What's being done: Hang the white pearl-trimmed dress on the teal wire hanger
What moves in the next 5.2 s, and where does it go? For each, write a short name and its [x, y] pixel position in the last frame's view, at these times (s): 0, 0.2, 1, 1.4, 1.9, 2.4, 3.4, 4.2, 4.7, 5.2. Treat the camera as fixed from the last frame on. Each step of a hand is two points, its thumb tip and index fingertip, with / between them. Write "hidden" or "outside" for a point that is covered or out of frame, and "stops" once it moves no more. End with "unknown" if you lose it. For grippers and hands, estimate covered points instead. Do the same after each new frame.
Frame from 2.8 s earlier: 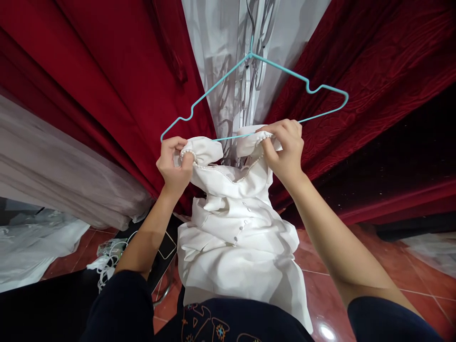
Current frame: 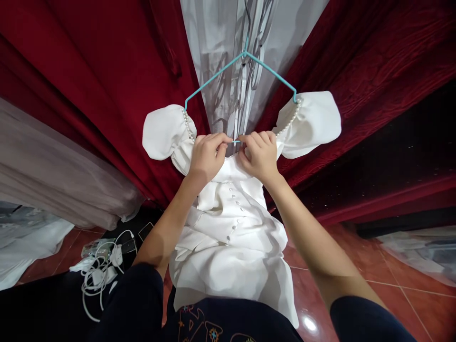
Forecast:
teal wire hanger: [242, 100] [243, 97] [243, 98] [240, 94] [240, 96] [240, 94] [249, 97] stops
left hand: [222, 143]/[231, 144] [223, 143]/[231, 145] [176, 111]/[180, 107] [146, 129]/[152, 127] [207, 140]/[226, 136] [210, 141]/[222, 139] [203, 140]/[210, 133] [180, 77]/[177, 83] [229, 139]/[235, 142] [221, 140]/[234, 140]
right hand: [237, 145]/[236, 143] [241, 144]/[236, 142] [242, 140]/[235, 138] [244, 140]/[233, 136] [242, 145]/[228, 137] [298, 109]/[307, 91] [260, 141]/[252, 138] [260, 142]/[253, 140] [260, 143]/[253, 139] [383, 76]/[359, 72]

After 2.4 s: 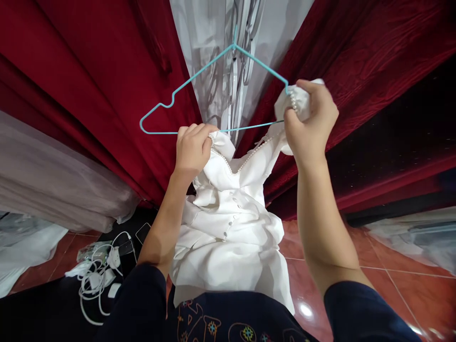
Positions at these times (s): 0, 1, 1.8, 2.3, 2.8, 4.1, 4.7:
teal wire hanger: [232, 91] [241, 94] [241, 93] [242, 94] [243, 92] [234, 91] [233, 93]
left hand: [204, 139]/[216, 137] [197, 138]/[203, 131] [171, 74]/[168, 80] [223, 137]/[229, 140] [215, 138]/[228, 138] [181, 117]/[180, 95] [174, 152]/[181, 151]
right hand: [289, 106]/[297, 88] [253, 137]/[245, 135] [253, 139]/[247, 136] [253, 140]/[246, 136] [366, 72]/[345, 68] [229, 141]/[220, 136] [240, 143]/[226, 136]

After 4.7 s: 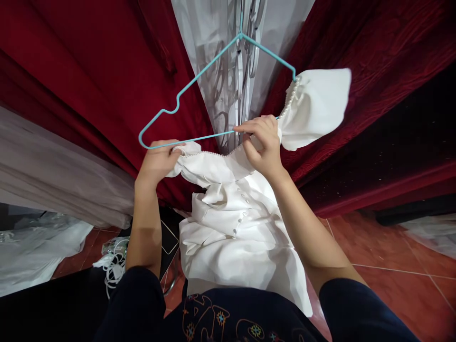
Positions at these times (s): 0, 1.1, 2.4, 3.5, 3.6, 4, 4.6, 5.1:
teal wire hanger: [237, 87] [232, 87] [244, 85] [246, 85] [246, 86] [245, 84] [246, 82] [236, 84]
left hand: [181, 152]/[188, 150] [206, 138]/[220, 136] [215, 136]/[228, 134] [147, 103]/[138, 117] [146, 89]/[136, 104] [163, 75]/[165, 75] [235, 128]/[243, 128] [224, 129]/[233, 131]
right hand: [246, 138]/[232, 133] [356, 68]/[340, 70] [278, 140]/[265, 137] [258, 127]/[255, 131] [257, 128]/[255, 131] [257, 129]/[254, 133] [257, 129]/[253, 130] [343, 111]/[354, 94]

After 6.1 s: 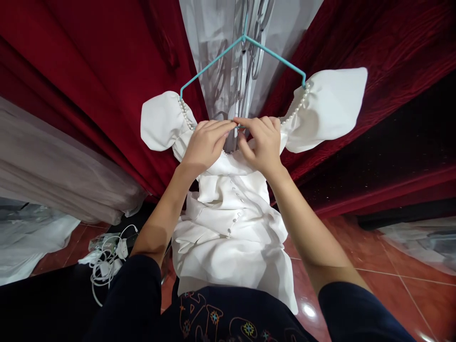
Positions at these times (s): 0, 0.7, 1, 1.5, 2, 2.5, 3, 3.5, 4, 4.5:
left hand: [222, 134]/[237, 129] [150, 117]/[156, 116] [194, 156]/[204, 157] [212, 131]/[223, 130] [207, 133]/[217, 131] [218, 133]/[228, 133] [183, 160]/[183, 153] [138, 93]/[133, 83] [228, 119]/[235, 121] [225, 133]/[239, 133]
right hand: [240, 138]/[232, 124] [248, 133]/[238, 130] [245, 136]/[232, 131] [262, 126]/[253, 113] [376, 80]/[364, 78] [271, 130]/[259, 121] [260, 134]/[253, 132] [262, 134]/[252, 131] [260, 133]/[252, 131] [346, 118]/[357, 109]

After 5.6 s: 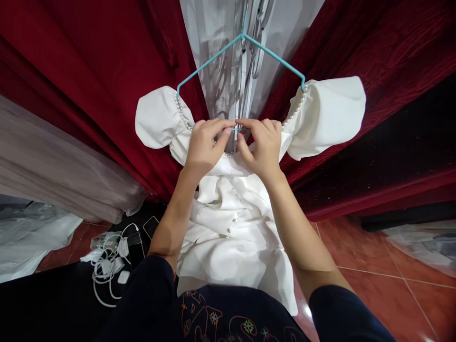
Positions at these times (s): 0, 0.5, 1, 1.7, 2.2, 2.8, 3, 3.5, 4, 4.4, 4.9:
teal wire hanger: [242, 84] [238, 88] [240, 85] [244, 84] [239, 89] [244, 84] [247, 89] [246, 85] stops
left hand: [225, 129]/[234, 128] [158, 89]/[156, 84] unknown
right hand: [239, 138]/[234, 128] [241, 136]/[231, 132] [241, 131]/[234, 131] [275, 113]/[284, 83] [368, 91]/[371, 78] [251, 132]/[244, 130] [250, 133]/[244, 132] [251, 130]/[244, 129] [253, 132]/[246, 131] [250, 134]/[243, 131] [346, 102]/[329, 91]

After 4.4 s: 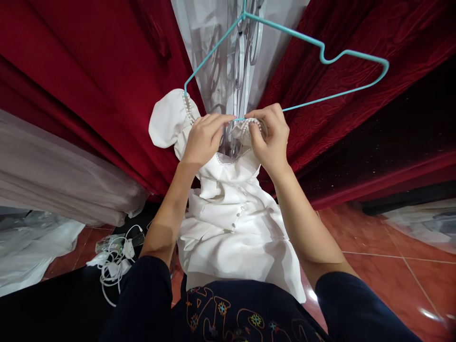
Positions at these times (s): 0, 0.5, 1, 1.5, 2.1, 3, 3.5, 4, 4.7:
teal wire hanger: [251, 69] [249, 71] [243, 71] [243, 72] [245, 72] [243, 73] [244, 70] [237, 75] [252, 71]
left hand: [218, 123]/[234, 118] [211, 131]/[232, 127] [209, 129]/[229, 126] [214, 130]/[232, 123] [158, 95]/[170, 94] [187, 128]/[201, 114] [204, 132]/[218, 124] [194, 130]/[211, 119] [193, 137]/[198, 129]
right hand: [251, 124]/[244, 122] [354, 83]/[334, 72] unknown

